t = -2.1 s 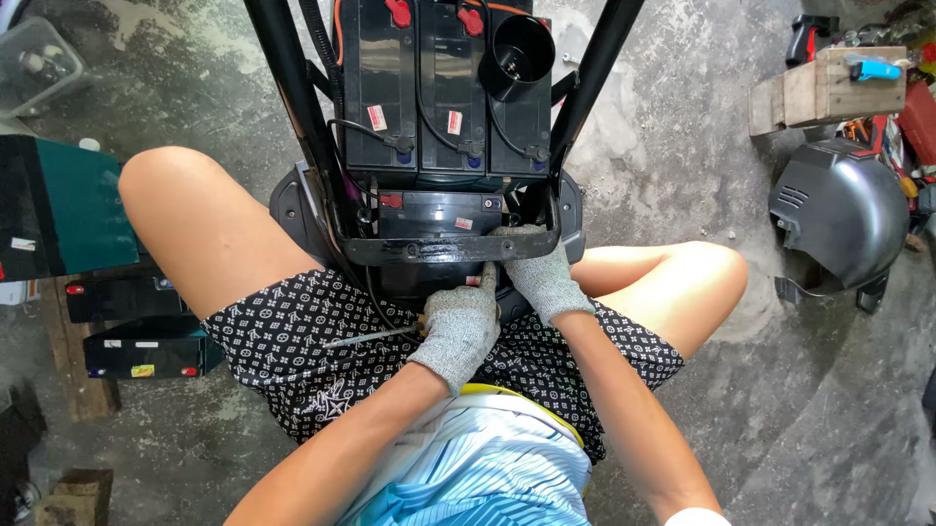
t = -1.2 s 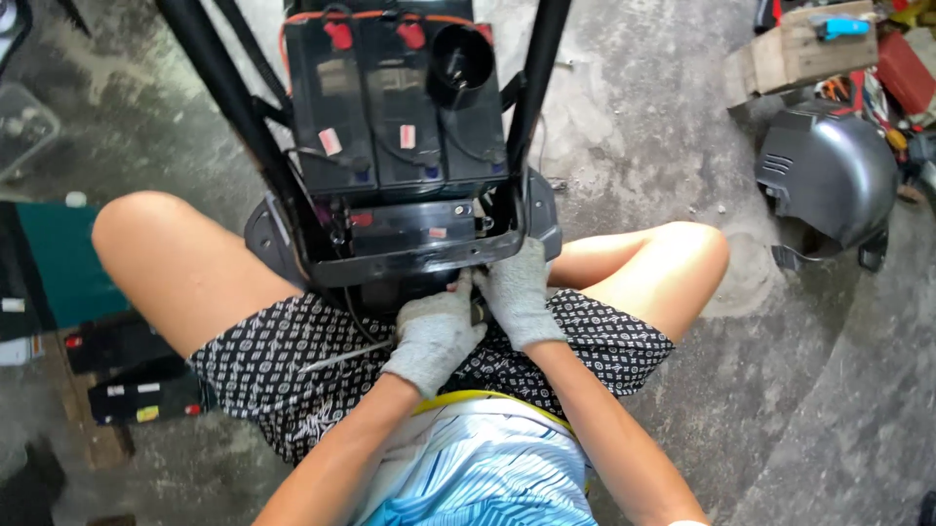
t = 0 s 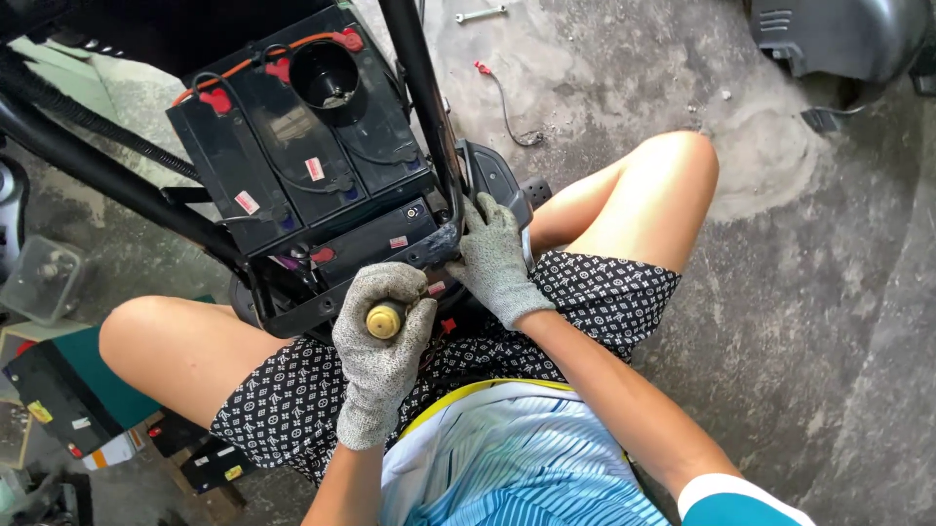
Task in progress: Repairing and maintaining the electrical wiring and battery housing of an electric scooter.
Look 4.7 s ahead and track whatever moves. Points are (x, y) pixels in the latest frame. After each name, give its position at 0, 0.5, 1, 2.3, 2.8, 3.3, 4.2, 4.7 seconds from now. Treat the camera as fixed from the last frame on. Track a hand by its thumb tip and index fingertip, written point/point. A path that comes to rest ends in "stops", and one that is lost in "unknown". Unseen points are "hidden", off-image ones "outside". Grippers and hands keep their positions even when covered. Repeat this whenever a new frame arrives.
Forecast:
yellow and black screwdriver: (385, 320) (399, 312) (397, 309) (399, 305) (418, 288) hidden hidden hidden
left hand: (431, 303)/(415, 288) (444, 300)/(428, 288) (439, 296)/(425, 286) (444, 294)/(427, 282) (453, 291)/(405, 268) (419, 321)/(425, 266) (420, 306)/(422, 279) (424, 309)/(427, 287)

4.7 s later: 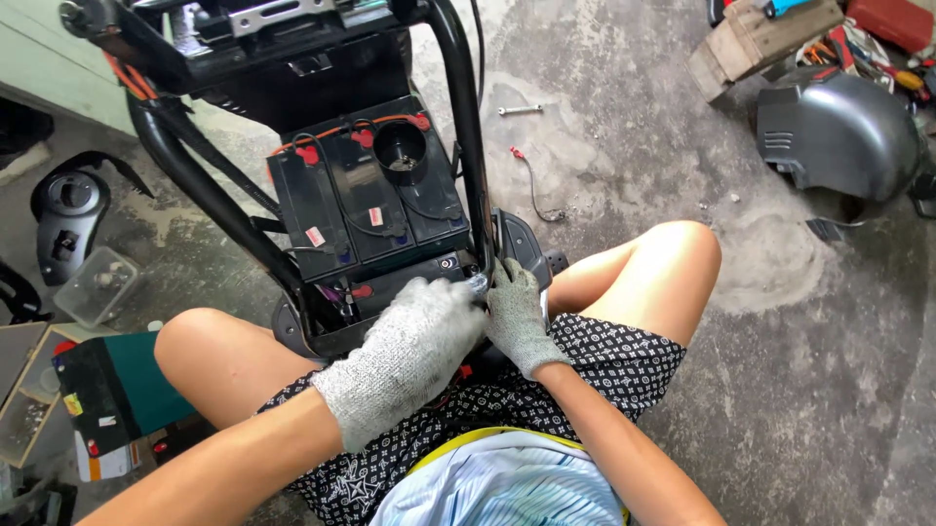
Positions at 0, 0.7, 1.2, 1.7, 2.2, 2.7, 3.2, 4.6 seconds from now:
left hand: (453, 343)/(457, 325) (472, 356)/(482, 296) (498, 347)/(457, 313) (495, 332)/(465, 303) (501, 341)/(474, 292) (502, 332)/(476, 294) (501, 337)/(474, 309) (472, 339)/(463, 312)
right hand: (486, 316)/(489, 296) (481, 306)/(490, 278) (478, 315)/(485, 297) (478, 317)/(486, 299) (482, 315)/(489, 307) stops

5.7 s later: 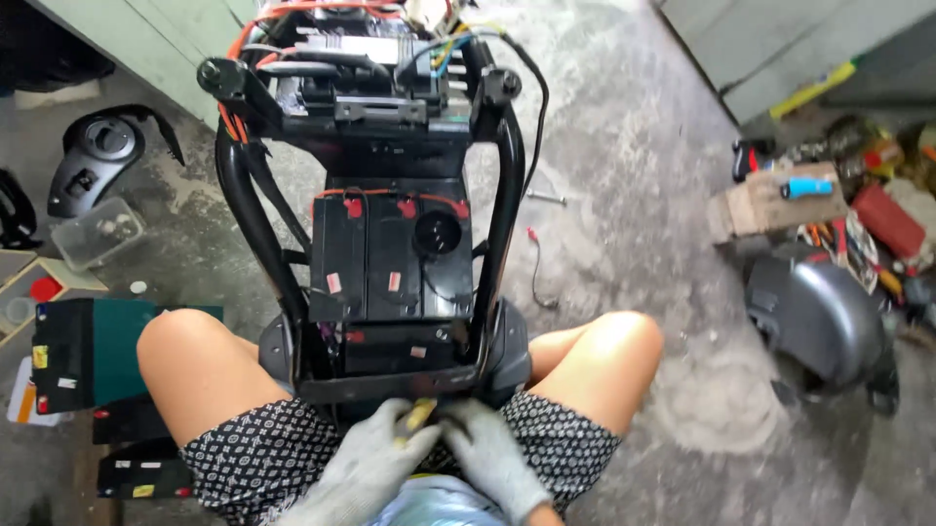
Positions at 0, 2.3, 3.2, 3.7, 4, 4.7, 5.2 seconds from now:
yellow and black screwdriver: (415, 419) (427, 467) (462, 456) (543, 498) (551, 498) stops
left hand: (441, 431)/(415, 415) (446, 513)/(425, 490) (440, 450)/(447, 467) (418, 380)/(424, 378) (431, 382)/(428, 379) (431, 382)/(429, 381) (423, 380)/(426, 385)
right hand: (451, 430)/(449, 414) (426, 412)/(416, 421) (454, 410)/(447, 423) (530, 448)/(500, 453) (548, 446)/(511, 449) (550, 444)/(510, 450) (543, 445)/(503, 454)

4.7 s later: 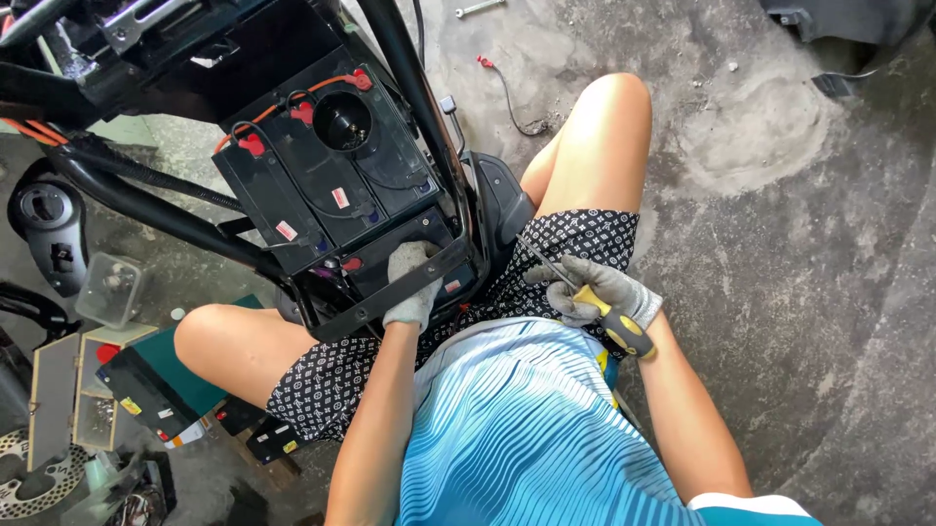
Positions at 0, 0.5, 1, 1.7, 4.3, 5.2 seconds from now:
yellow and black screwdriver: (588, 297) (582, 297) (585, 298) (582, 285) (441, 261) (403, 205)
short black jumper wire with red cap: (509, 101) (509, 101) (509, 101) (509, 101) (512, 92) (552, 114)
left hand: (441, 259)/(440, 260) (429, 262)/(436, 264) (451, 265)/(444, 287) (456, 267)/(440, 289) (445, 281)/(417, 265) (390, 245)/(401, 228)
right hand: (565, 259)/(530, 282) (560, 262)/(526, 288) (564, 262)/(527, 288) (566, 255)/(528, 284) (497, 96)/(504, 101) (565, 92)/(547, 88)

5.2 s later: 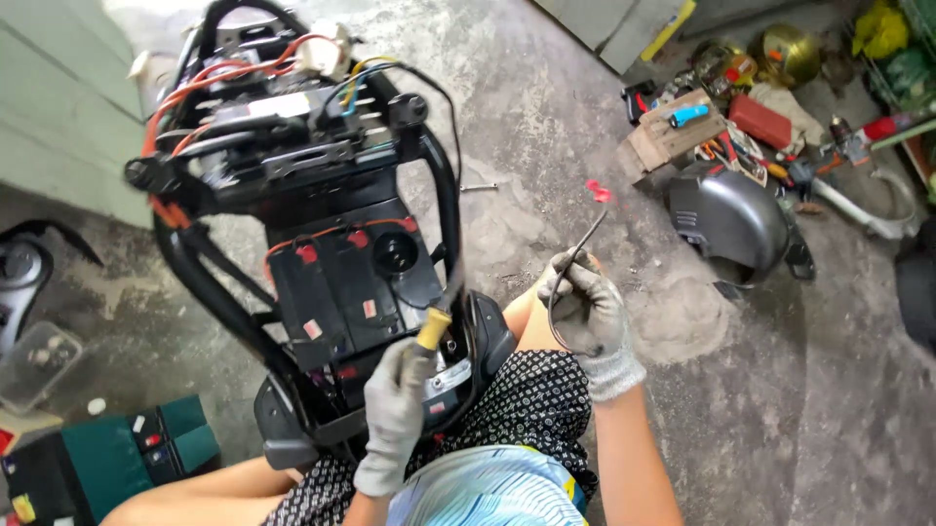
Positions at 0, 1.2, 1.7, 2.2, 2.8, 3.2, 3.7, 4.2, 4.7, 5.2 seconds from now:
yellow and black screwdriver: (434, 324) (257, 494) (383, 478) (397, 456) (384, 477) (422, 476) (394, 472) (436, 440) (434, 460) (424, 467)
short black jumper wire with red cap: (559, 278) (520, 423) hidden hidden (406, 438) hidden hidden hidden hidden hidden
left hand: (421, 356)/(424, 344) (312, 479)/(322, 484) (395, 460)/(392, 433) (410, 459)/(414, 432) (379, 484)/(384, 465) (420, 493)/(425, 474) (411, 471)/(414, 443) (435, 440)/(434, 406) (442, 456)/(440, 423) (431, 459)/(427, 423)
right hand: (575, 266)/(562, 262) (506, 400)/(492, 395) (425, 420)/(426, 418) (427, 417)/(435, 423) (438, 410)/(424, 415) (463, 398)/(456, 402) (482, 376)/(487, 360) (483, 390)/(477, 377) (452, 400)/(454, 380) (460, 363)/(461, 330)

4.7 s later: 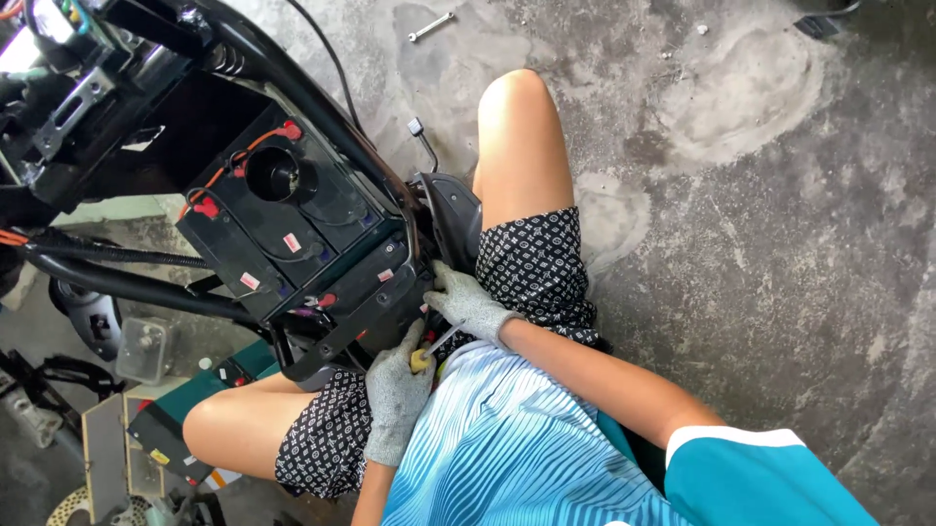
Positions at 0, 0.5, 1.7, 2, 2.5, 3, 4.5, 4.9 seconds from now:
yellow and black screwdriver: (421, 358) (409, 368) (393, 344) (391, 346) (399, 344) (391, 349) (305, 304) (385, 267)
left hand: (429, 353)/(419, 322) (415, 359)/(403, 327) (392, 339)/(382, 325) (392, 345)/(381, 338) (395, 346)/(391, 329) (391, 356)/(382, 332) (314, 312)/(315, 289) (386, 276)/(389, 243)
right hand: (428, 296)/(431, 274) (424, 258)/(412, 223) (401, 247)/(388, 231) (393, 249)/(395, 233) (399, 244)/(396, 224) (391, 250)/(386, 235) (423, 279)/(409, 255) (420, 272)/(398, 246)

